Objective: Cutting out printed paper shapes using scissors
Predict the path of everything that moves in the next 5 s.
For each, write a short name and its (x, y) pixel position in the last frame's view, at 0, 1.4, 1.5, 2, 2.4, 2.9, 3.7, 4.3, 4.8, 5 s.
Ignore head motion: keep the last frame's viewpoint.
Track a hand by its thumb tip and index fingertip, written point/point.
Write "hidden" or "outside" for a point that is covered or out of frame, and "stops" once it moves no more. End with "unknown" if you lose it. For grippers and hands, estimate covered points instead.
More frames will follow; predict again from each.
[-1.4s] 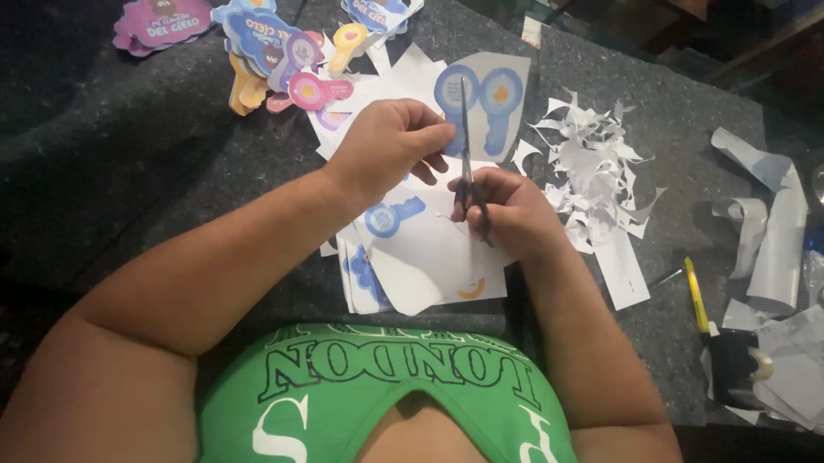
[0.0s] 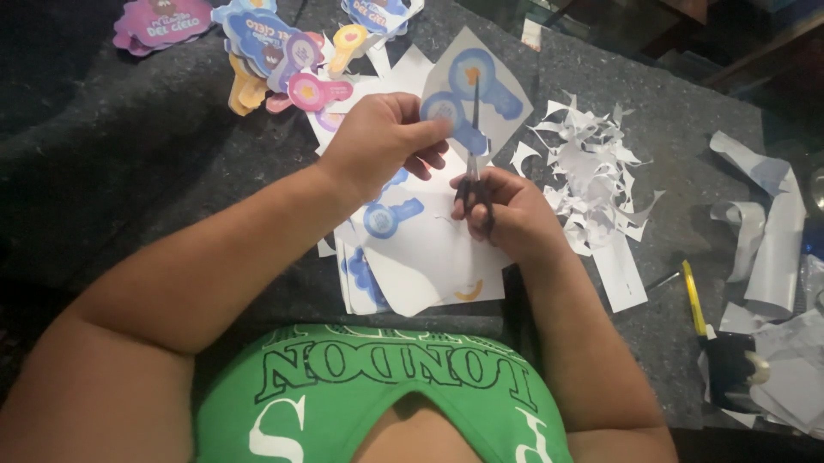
paper piece with two blue keys: (474, 95) (475, 112) (474, 114) (475, 117) (474, 119) (473, 122) (474, 122) (475, 120) (476, 108) (474, 106)
left hand: (455, 124)/(449, 129) (452, 122)/(450, 128) (451, 119)/(450, 126) (450, 124)/(443, 133) (451, 124)/(443, 134) (450, 125)/(441, 134) (453, 127)/(442, 136) (453, 136)/(453, 141) (459, 135)/(458, 144) (454, 138)/(458, 147)
right hand: (469, 210)/(464, 194) (467, 217)/(462, 196) (465, 220)/(462, 200) (472, 220)/(450, 185) (471, 221)/(466, 213) (475, 223)/(468, 214) (474, 227)/(463, 212) (467, 217)/(455, 201) (471, 215)/(458, 169) (467, 212)/(456, 164)

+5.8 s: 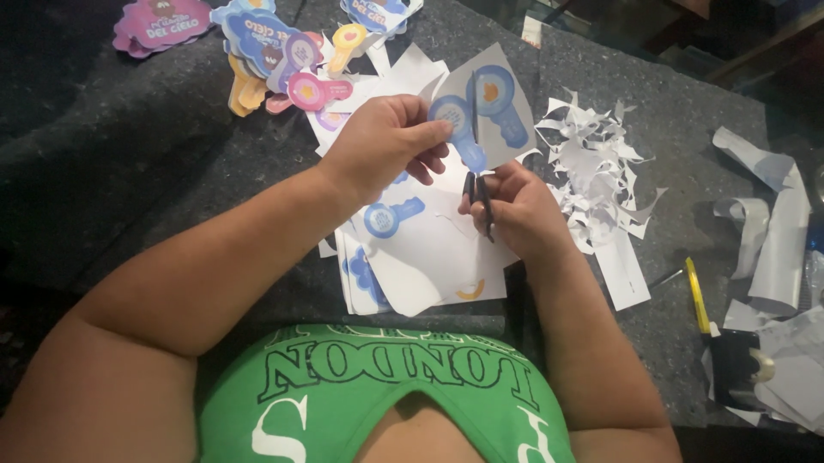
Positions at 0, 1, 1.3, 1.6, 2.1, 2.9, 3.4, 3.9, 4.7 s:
black-handled scissors: (475, 162) (474, 165) (481, 170) (481, 171) (482, 172) (488, 173) (481, 166) (476, 163) (476, 159)
paper piece with two blue keys: (479, 108) (478, 112) (490, 132) (485, 133) (485, 132) (488, 128) (484, 120) (479, 113) (477, 111)
left hand: (451, 125)/(450, 135) (449, 119)/(443, 129) (458, 154)/(456, 157) (464, 167)/(461, 167) (461, 136)/(447, 135) (457, 139)/(454, 132) (463, 142)/(455, 138) (467, 140)/(457, 138) (460, 136)/(456, 129)
right hand: (470, 210)/(474, 181) (478, 216)/(471, 184) (473, 214)/(475, 193) (481, 222)/(465, 189) (484, 221)/(466, 184) (507, 224)/(477, 181) (483, 223)/(469, 186) (470, 215)/(459, 180) (472, 210)/(462, 177)

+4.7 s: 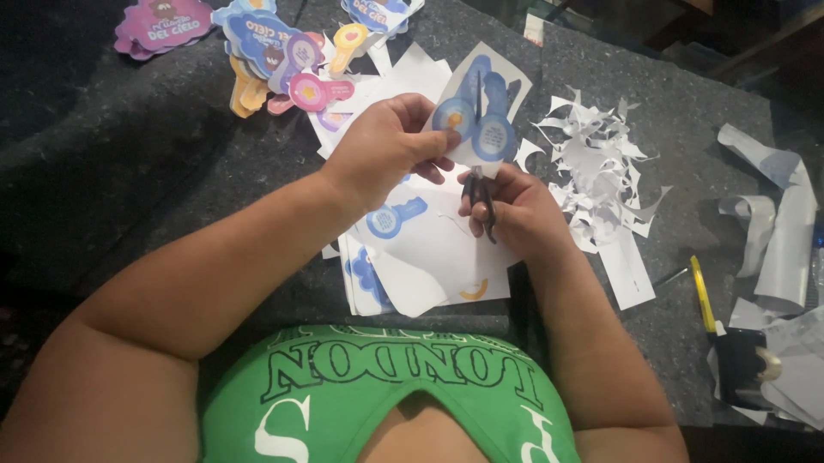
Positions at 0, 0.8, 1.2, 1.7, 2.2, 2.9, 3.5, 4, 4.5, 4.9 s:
black-handled scissors: (478, 159) (481, 160) (474, 169) (469, 183) (470, 181) (477, 172) (476, 176) (476, 171) stops
paper piece with two blue keys: (478, 111) (483, 114) (475, 124) (470, 143) (475, 142) stops
left hand: (461, 136)/(457, 129) (460, 129)/(454, 119) (457, 116)/(450, 112) (456, 136)/(453, 132) (459, 138)/(458, 137) (468, 147)/(466, 146) (467, 151)/(463, 147) (468, 150)/(464, 147) (463, 141)/(460, 141) (463, 133)/(458, 137)
right hand: (474, 211)/(464, 177) (477, 212)/(473, 191) (473, 222)/(472, 201) (473, 230)/(464, 204) (471, 231)/(467, 210) (471, 222)/(461, 195) (476, 226)/(466, 196) (472, 224)/(466, 193) (473, 220)/(470, 198) (473, 222)/(474, 192)

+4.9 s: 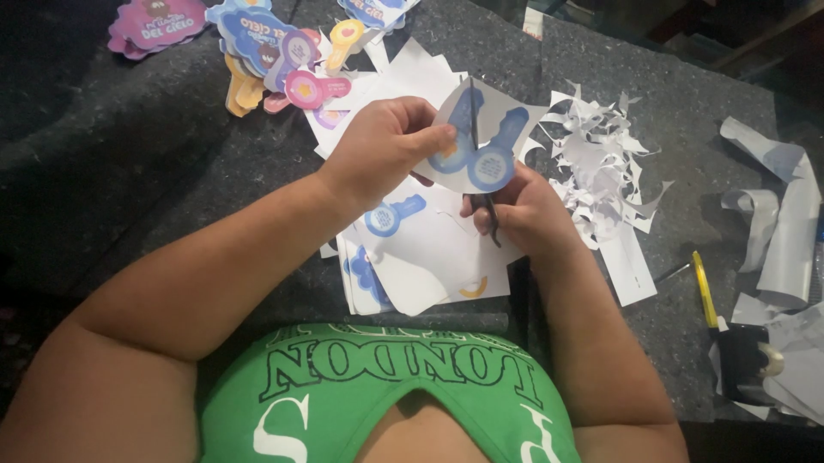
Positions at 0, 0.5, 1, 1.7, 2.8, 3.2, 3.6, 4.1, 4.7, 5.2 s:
paper piece with two blue keys: (478, 138) (471, 145) (477, 142) (490, 138) (495, 143) (494, 136) (495, 136) (483, 144) (475, 153) (474, 153)
left hand: (460, 129)/(455, 133) (450, 134)/(449, 134) (458, 135)/(458, 140) (460, 146)/(468, 156) (456, 136)/(454, 148) (458, 142)/(456, 153) (456, 140)/(456, 153) (449, 119)/(452, 134) stops
right hand: (472, 219)/(473, 188) (472, 224)/(470, 187) (473, 220)/(471, 193) (471, 217)/(469, 202) (471, 216)/(468, 202) (472, 214)/(469, 199) (469, 215)/(468, 202) (469, 211)/(472, 192) (471, 213)/(466, 166) (482, 211)/(468, 173)

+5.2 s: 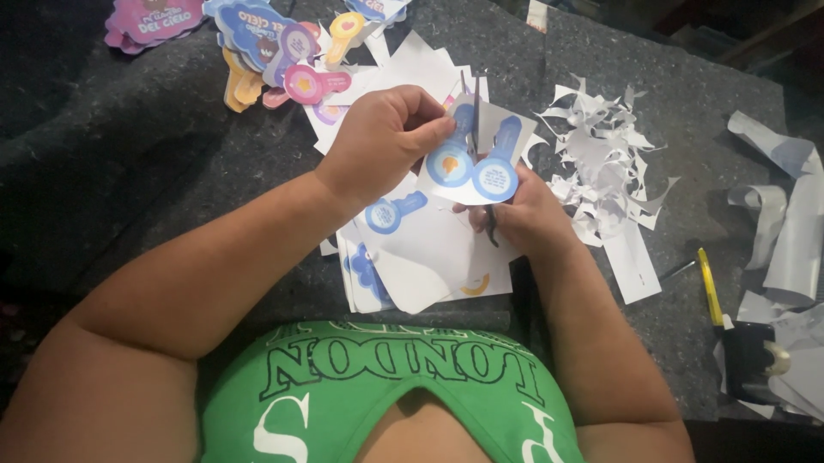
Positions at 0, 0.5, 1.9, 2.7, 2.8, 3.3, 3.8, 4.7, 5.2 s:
black-handled scissors: (476, 159) (477, 156) (478, 151) (479, 150) (480, 149) (479, 149) (478, 151) (510, 135) (567, 123)
paper piece with two blue keys: (475, 150) (477, 154) (498, 142) (478, 145) (477, 145) (469, 148) (457, 147) (454, 146) (442, 106)
white paper offcut: hidden hidden hidden hidden hidden hidden hidden (509, 129) (528, 139)
left hand: (452, 122)/(451, 132) (454, 125)/(453, 135) (465, 140)/(465, 148) (454, 118)/(448, 129) (453, 117)/(446, 131) (452, 115)/(445, 127) (446, 110)/(441, 122) (447, 118)/(442, 122) (428, 90)/(421, 54)
right hand: (483, 209)/(469, 170) (471, 213)/(465, 165) (463, 199)/(472, 182) (470, 208)/(473, 157) (482, 214)/(473, 169) (479, 213)/(473, 161) (475, 208)/(471, 151) (488, 192)/(492, 127) (578, 136)/(560, 118)

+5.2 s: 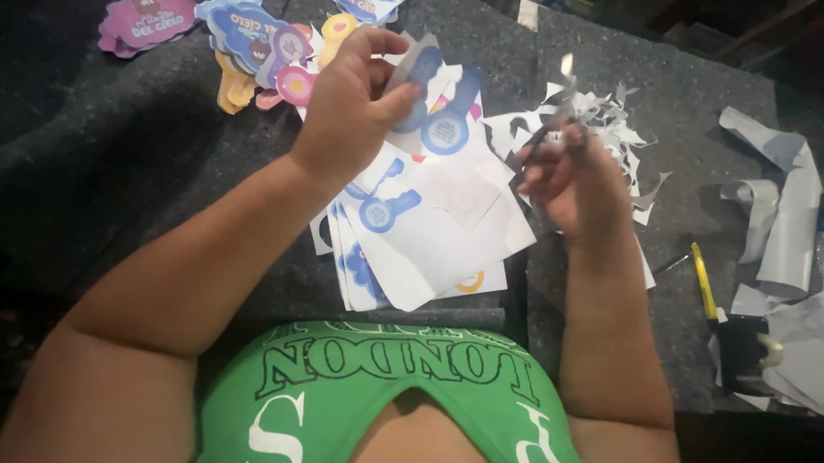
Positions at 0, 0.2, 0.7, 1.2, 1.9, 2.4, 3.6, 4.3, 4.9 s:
black-handled scissors: (556, 118) (620, 109) (502, 145) (531, 116) (486, 133) (483, 132) (471, 148) (462, 159) (461, 159)
paper piece with two blue keys: (431, 103) (442, 132) (447, 186) (447, 140) (440, 129) (434, 114) (413, 95) (407, 89) (406, 89)
left hand: (417, 87)/(409, 52) (439, 131)/(434, 81) (448, 178)/(458, 136) (448, 130)/(449, 129) (444, 116)/(447, 112) (436, 95)/(438, 103) (420, 78)/(423, 88) (417, 72)/(420, 83) (416, 73)/(417, 81)
right hand: (567, 131)/(550, 114) (635, 107)/(620, 107) (482, 170)/(527, 101) (495, 157)/(516, 116) (466, 188)/(463, 144) (471, 191)/(468, 158) (470, 204)/(461, 174) (469, 213)/(458, 187) (469, 213)/(459, 187)

